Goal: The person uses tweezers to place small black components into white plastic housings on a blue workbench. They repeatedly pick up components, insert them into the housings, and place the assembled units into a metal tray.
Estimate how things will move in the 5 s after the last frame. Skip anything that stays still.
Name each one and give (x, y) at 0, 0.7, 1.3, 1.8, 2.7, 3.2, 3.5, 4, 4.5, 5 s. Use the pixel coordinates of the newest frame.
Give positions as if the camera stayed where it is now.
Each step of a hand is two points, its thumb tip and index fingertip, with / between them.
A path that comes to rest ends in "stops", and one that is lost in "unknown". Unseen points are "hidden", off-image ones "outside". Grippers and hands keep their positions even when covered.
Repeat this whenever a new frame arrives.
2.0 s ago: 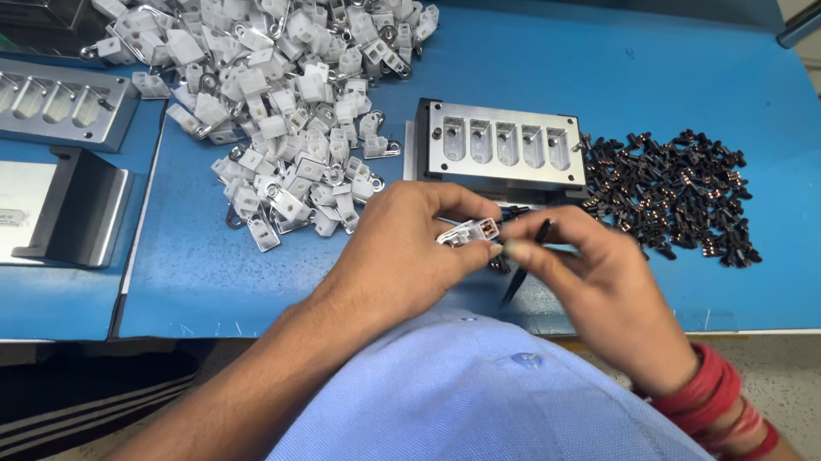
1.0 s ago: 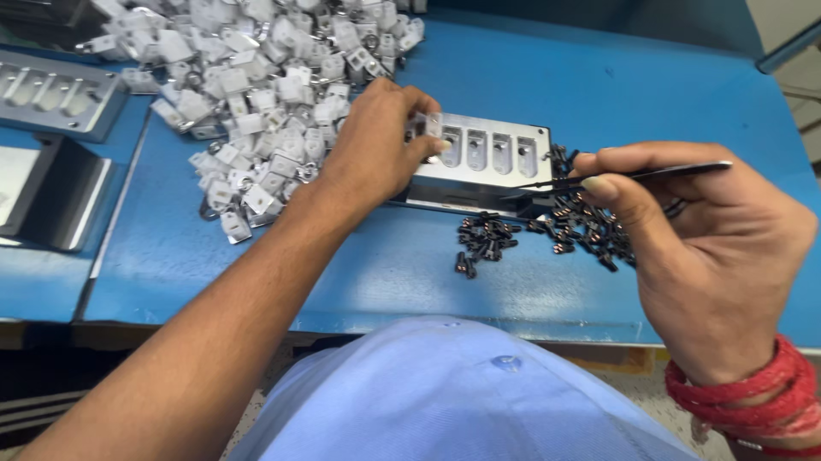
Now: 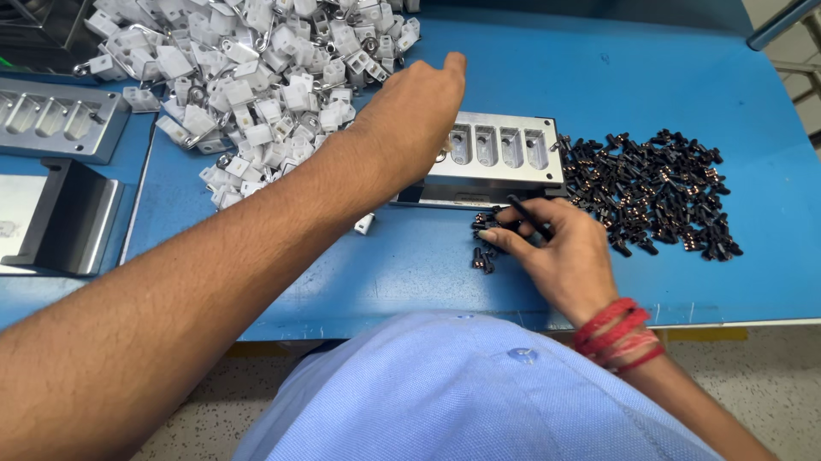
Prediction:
black tweezers: (536, 223) (550, 255) (534, 224) (555, 244) (650, 174) (545, 221) (531, 223) (602, 240) (590, 239) (639, 203)
white plastic housing: hidden (352, 213) (423, 233) (461, 236) (468, 132) (468, 141) stops
white plastic housing: hidden hidden hidden hidden (418, 254) (421, 259) (422, 261) (480, 234) (491, 212) (492, 190)
left hand: (430, 136)/(442, 76) (369, 240)/(372, 207) (438, 254)/(441, 209) (471, 255)/(474, 228) (478, 148)/(461, 120) (442, 256)/(413, 222) (451, 288)/(415, 246) (480, 243)/(470, 223) (501, 238)/(507, 216) (499, 213)/(496, 184)
right hand: (492, 236)/(507, 221) (518, 232)/(509, 235) (477, 237)/(482, 214) (528, 259)/(524, 237) (616, 178)/(628, 157) (507, 216)/(522, 206) (497, 209)/(511, 206) (555, 215)/(534, 219) (560, 253)/(555, 235) (589, 210)/(600, 183)

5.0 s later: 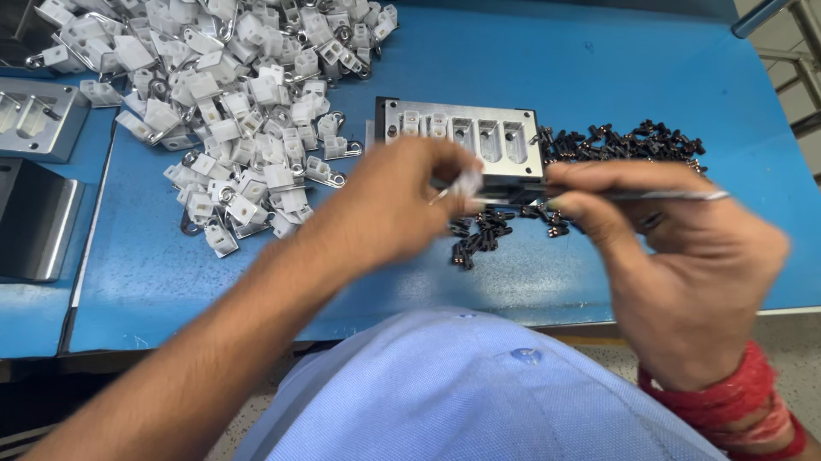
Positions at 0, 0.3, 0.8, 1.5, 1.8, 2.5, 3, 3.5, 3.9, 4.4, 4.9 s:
black tweezers: (616, 196) (619, 186) (577, 231) (581, 276) (609, 199) (553, 220) (590, 211) (578, 200) (694, 173) (574, 259) (545, 289)
white plastic housing: (463, 184) (468, 128) (478, 133) stops
white plastic housing: hidden hidden hidden hidden (472, 193) (502, 217) (479, 210) (476, 207) (507, 125) (507, 135) (507, 135)
small black component: hidden hidden hidden (538, 248) (561, 168) hidden hidden hidden hidden hidden hidden
left hand: (478, 207)/(476, 176) (478, 146)/(458, 114) (342, 187)/(338, 159) (452, 194)/(455, 157) (469, 147)/(487, 147) (518, 233)/(507, 216) (496, 237)/(494, 203) (474, 231)/(491, 203) (509, 139)/(498, 105) (346, 173)/(377, 159) (429, 205)/(406, 198)
right hand: (564, 204)/(576, 175) (593, 185)/(601, 165) (533, 226)/(541, 231) (561, 228)/(545, 258) (610, 151)/(590, 174) (539, 219)/(530, 220) (558, 199)/(560, 169) (547, 200)/(545, 170) (682, 177)/(687, 159) (543, 264)/(536, 247) (507, 299)/(502, 282)

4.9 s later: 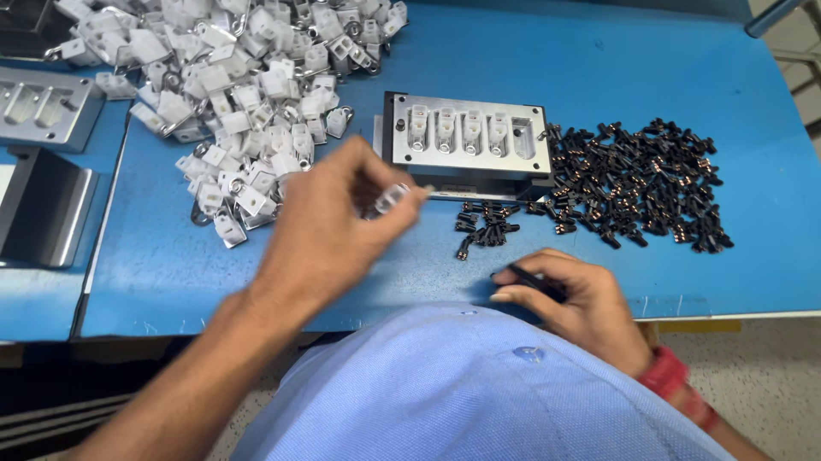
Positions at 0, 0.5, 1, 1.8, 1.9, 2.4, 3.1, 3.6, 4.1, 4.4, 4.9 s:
black tweezers: (541, 287) (543, 230) (517, 246) (570, 205) (576, 173) (605, 149) (383, 139) (459, 188) (633, 337) (641, 270) (554, 233)
five-slot metal tray: (471, 133) (471, 133) (471, 133) (471, 133) (471, 133) (481, 136) outside outside hidden hidden hidden
five-slot metal tray: (6, 105) (6, 105) (6, 105) (6, 105) (6, 105) (6, 105) (6, 105) (17, 106) (479, 124) (484, 141) (468, 139)
white plastic housing: (418, 125) (418, 125) (418, 125) (418, 125) (418, 125) (428, 118) outside hidden hidden hidden hidden
white plastic housing: (445, 127) (445, 127) (445, 127) (445, 127) (445, 127) (453, 123) outside outside hidden hidden hidden
white plastic housing: (471, 129) (471, 129) (471, 129) (471, 129) (471, 129) (484, 124) outside outside hidden hidden hidden
white plastic housing: (498, 131) (498, 131) (498, 131) (498, 131) (498, 131) (512, 129) (8, 195) (2, 201) hidden hidden hidden
white plastic housing: (390, 200) (451, 244) (449, 230) (528, 205) (533, 175) (532, 135) (57, 197) (45, 203) hidden hidden hidden
small black component: (498, 275) (478, 237) (457, 225) hidden hidden hidden hidden hidden hidden hidden hidden
left hand: (424, 200)/(402, 193) (470, 260)/(477, 224) (461, 243)/(464, 216) (532, 246)/(529, 183) (509, 214)/(504, 190) (474, 148)/(468, 145) outside (52, 144)/(77, 65) (486, 160)/(484, 93) (490, 179)/(498, 108) (347, 148)/(371, 118)
right hand: (503, 296)/(499, 279) (495, 251)/(499, 237) (506, 254)/(501, 242) (520, 225)/(527, 196) (529, 197)/(542, 163) (548, 150)/(566, 110) (337, 150)/(342, 135) (423, 198)/(429, 176) (618, 289)/(597, 272) (604, 263)/(592, 250) (514, 262)/(518, 230)

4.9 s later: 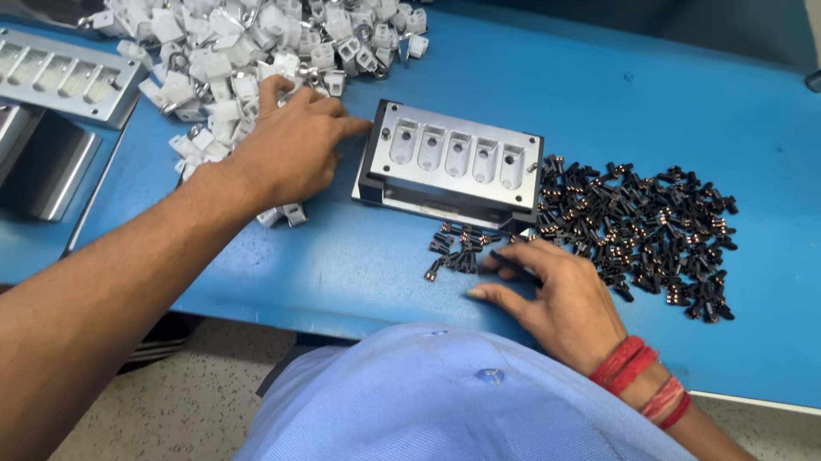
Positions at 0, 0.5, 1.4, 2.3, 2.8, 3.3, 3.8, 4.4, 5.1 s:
black tweezers: (520, 270) (453, 292) (575, 235) (478, 294) (453, 291) (453, 241) (481, 275) (505, 222) (455, 259)
white plastic housing: hidden (319, 117) (429, 243) (369, 151) stops
white plastic housing: hidden hidden hidden hidden (279, 198) (356, 247) (337, 253) (396, 151) (395, 156)
small black component: hidden (408, 277) (444, 238) hidden hidden hidden hidden hidden hidden
small black component: hidden hidden hidden hidden hidden (393, 237) (368, 246) hidden hidden
left hand: (330, 152)/(360, 125) (342, 131)/(334, 113) (443, 262)/(447, 234) (291, 198)/(278, 141) (322, 220)/(306, 190) (385, 252)/(377, 226) (368, 264)/(374, 238) (405, 174)/(400, 135) (293, 201)/(272, 174)
right hand: (472, 294)/(486, 261) (413, 289)/(413, 277) (525, 235)/(521, 208) (447, 283)/(438, 268) (410, 301)/(422, 287) (407, 257)/(406, 235) (434, 292)/(438, 264) (463, 224)/(479, 198) (411, 275)/(428, 252)

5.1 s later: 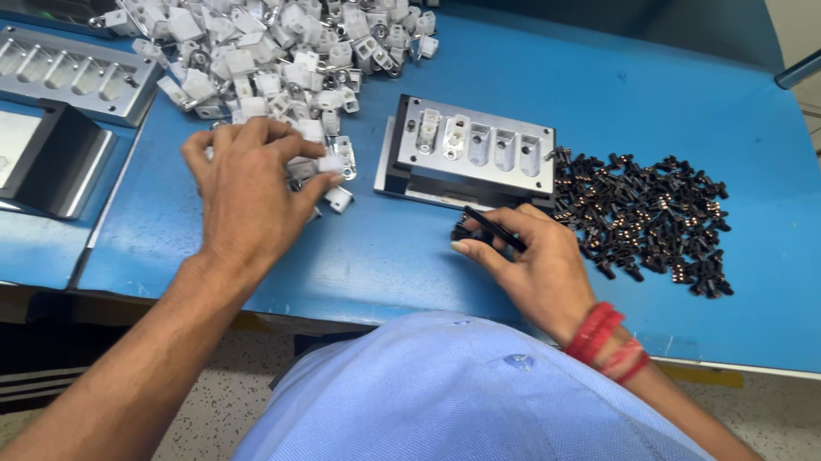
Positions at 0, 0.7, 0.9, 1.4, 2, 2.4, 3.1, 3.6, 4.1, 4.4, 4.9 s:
black tweezers: (500, 233) (521, 197) (549, 223) (572, 221) (537, 212) (622, 193) (709, 163) (503, 236) (532, 227) (532, 189) (553, 212)
white plastic housing: (326, 165) (466, 152) (466, 152) (479, 152) (454, 212) (454, 208) (474, 128) (480, 137) stops
white plastic housing: hidden hidden hidden hidden hidden hidden hidden hidden (348, 150) (430, 184) (432, 200)
small black component: hidden (461, 191) (498, 213) (521, 217) (488, 210) (466, 206) hidden hidden hidden hidden hidden
small black component: hidden hidden hidden hidden hidden hidden hidden hidden (472, 220) (459, 190) (443, 197)
left hand: (337, 184)/(315, 158) (413, 182)/(408, 163) (431, 203)/(411, 163) (489, 175)/(479, 128) (477, 228)/(486, 200) (466, 232)/(474, 209) (482, 144)/(474, 105) (407, 87)/(403, 71) (358, 162)/(361, 128) (432, 205)/(455, 158) (443, 219)/(454, 191)
right hand: (460, 250)/(472, 229) (479, 203)/(480, 192) (516, 221)/(506, 207) (541, 220)/(525, 222) (491, 215)/(498, 213) (565, 211)/(567, 181) (676, 159)/(680, 143) (463, 252)/(479, 232) (491, 239)/(483, 215) (471, 205)/(482, 181) (512, 223)/(517, 196)

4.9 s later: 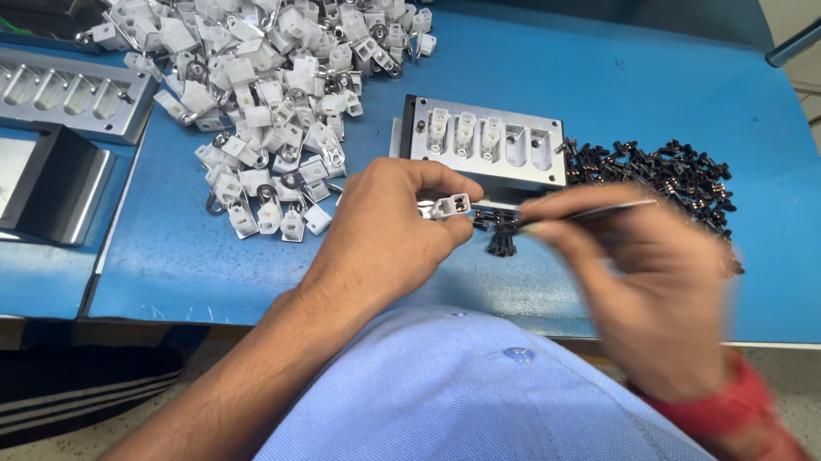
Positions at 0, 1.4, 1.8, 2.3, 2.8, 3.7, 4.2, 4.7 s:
black tweezers: (577, 215) (515, 232) (542, 246) (598, 234) (663, 243) (616, 199) (613, 178) (508, 102)
five-slot metal tray: (490, 141) (490, 141) (490, 141) (490, 141) (490, 141) (490, 141) (486, 151) (338, 91)
white plastic housing: (437, 128) (437, 128) (437, 128) (437, 128) (437, 128) (437, 128) (432, 138) (248, 64)
white plastic housing: (464, 133) (464, 133) (464, 133) (464, 133) (464, 133) (464, 133) (464, 143) (290, 73)
white plastic housing: (491, 137) (491, 137) (491, 137) (491, 137) (491, 137) (491, 137) (491, 147) (337, 82)
white plastic housing: (448, 206) (517, 143) (517, 143) (517, 143) (517, 143) (517, 143) (519, 151) (375, 92)
white plastic housing: hidden (352, 207) (423, 203) (506, 222) (505, 233) (567, 196) (543, 153) (420, 100)
small black component: hidden (478, 221) (476, 221) (525, 221) (518, 231) hidden hidden hidden
left hand: (461, 225)/(470, 196) (343, 228)/(362, 197) (443, 217)/(438, 181) (534, 240)/(527, 197) (517, 251)/(520, 223) (560, 225)/(533, 182) (472, 158)/(468, 157) (303, 111)/(327, 95)
right hand: (535, 227)/(539, 200) (475, 241)/(496, 225) (493, 242)/(490, 223) (547, 233)/(546, 227) (616, 258)/(623, 229) (562, 216)/(566, 184) (551, 187)/(569, 151) (438, 105)/(463, 78)

